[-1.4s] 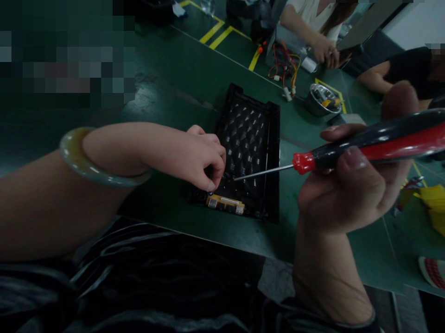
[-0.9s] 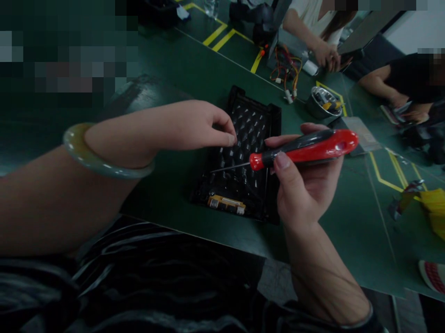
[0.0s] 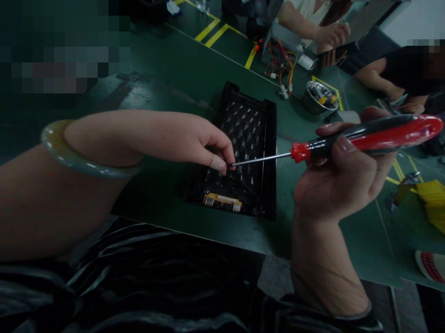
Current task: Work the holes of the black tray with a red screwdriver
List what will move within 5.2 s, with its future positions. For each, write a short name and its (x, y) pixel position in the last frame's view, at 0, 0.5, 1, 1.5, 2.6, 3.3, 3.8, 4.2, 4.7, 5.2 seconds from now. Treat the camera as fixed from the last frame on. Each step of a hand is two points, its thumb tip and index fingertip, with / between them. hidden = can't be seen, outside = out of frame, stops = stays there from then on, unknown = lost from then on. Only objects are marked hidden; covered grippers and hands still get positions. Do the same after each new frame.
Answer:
red and black screwdriver: (344, 143) (382, 154) (388, 153) (385, 152) (392, 154) (394, 154) (390, 152) (396, 155) (398, 158) (383, 169)
left hand: (224, 165)/(231, 167) (240, 186)/(237, 188) (243, 193)/(238, 195) (244, 196)/(236, 197) (243, 190)/(235, 192) (245, 199)/(237, 199) (243, 193)/(235, 193) (242, 192)/(236, 194) (244, 193)/(236, 193) (242, 189)/(239, 193)
right hand: (330, 154)/(369, 116) (362, 161)/(400, 131) (386, 156)/(420, 122) (368, 149)/(409, 122) (393, 179)/(403, 129) (392, 178)/(398, 124) (370, 171)/(400, 119) (411, 182)/(422, 124) (402, 183)/(413, 121) (369, 194)/(383, 147)

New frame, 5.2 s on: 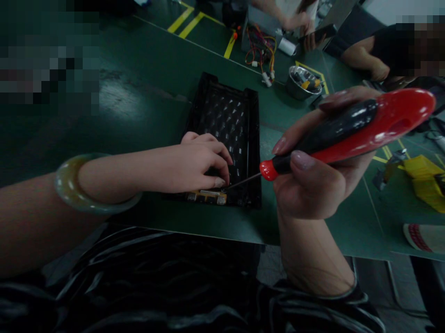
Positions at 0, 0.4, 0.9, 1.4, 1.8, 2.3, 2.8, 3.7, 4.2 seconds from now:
red and black screwdriver: (337, 137) (333, 136) (330, 134) (313, 117) (297, 110) (338, 126) (298, 116) (322, 118) (330, 121)
left hand: (226, 181)/(224, 185) (223, 182)/(224, 186) (224, 183)/(223, 186) (224, 186)/(225, 189) (224, 188)/(224, 188) (225, 183)/(222, 185) (220, 138)/(222, 141) (226, 166)/(231, 165) (226, 160)/(233, 159)
right hand: (323, 164)/(339, 115) (315, 159)/(316, 116) (303, 164)/(332, 111) (313, 163)/(305, 106) (320, 118)/(305, 76) (356, 111)/(361, 79) (291, 105)/(312, 90) (351, 105)/(342, 88) (365, 109)/(351, 92)

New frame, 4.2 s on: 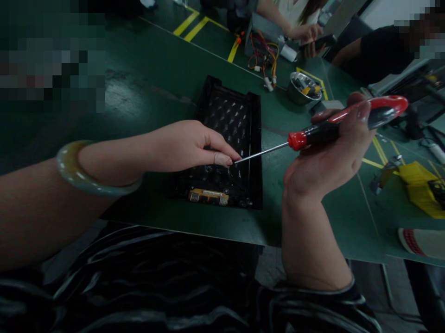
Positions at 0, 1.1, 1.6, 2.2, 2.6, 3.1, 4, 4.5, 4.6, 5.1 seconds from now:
red and black screwdriver: (330, 128) hidden hidden (370, 140) (372, 163) hidden hidden hidden hidden (366, 142)
left hand: (230, 162)/(236, 161) (235, 192)/(228, 195) (234, 191)/(224, 191) (237, 190)/(226, 189) (238, 188)/(229, 188) (239, 187)/(231, 190) (237, 195)/(232, 193) (237, 197)/(232, 194) (236, 197)/(233, 193) (238, 198)/(237, 189)

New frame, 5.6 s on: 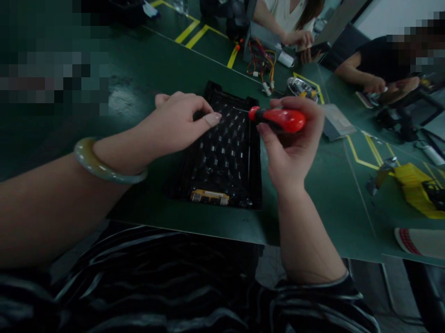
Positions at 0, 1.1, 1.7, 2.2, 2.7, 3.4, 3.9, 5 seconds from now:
red and black screwdriver: (270, 117) (236, 146) (236, 147) (291, 165) (330, 182) stops
black perforated tray: (222, 148) (222, 148) (222, 153) (288, 173) (324, 187) stops
small yellow connector board: (210, 197) (210, 197) (210, 197) (276, 214) (325, 229) stops
left hand: (218, 118)/(211, 120) (212, 122)/(206, 100) (206, 101)/(203, 96) (207, 107)/(204, 102) (207, 111)/(205, 107) (209, 114)/(207, 108) (210, 117)/(207, 110) (210, 122)/(209, 112)
right hand: (268, 126)/(286, 96) (243, 141)/(236, 137) (248, 147)/(253, 148) (311, 164)/(303, 168) (348, 181)/(354, 180) (343, 229)/(331, 223) (338, 227)/(330, 221) (339, 226)/(333, 224)

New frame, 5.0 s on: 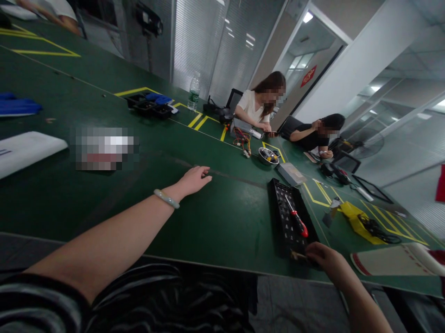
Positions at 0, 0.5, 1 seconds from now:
right hand: (307, 253)/(304, 253) (302, 244)/(301, 246) (301, 251)/(302, 256)

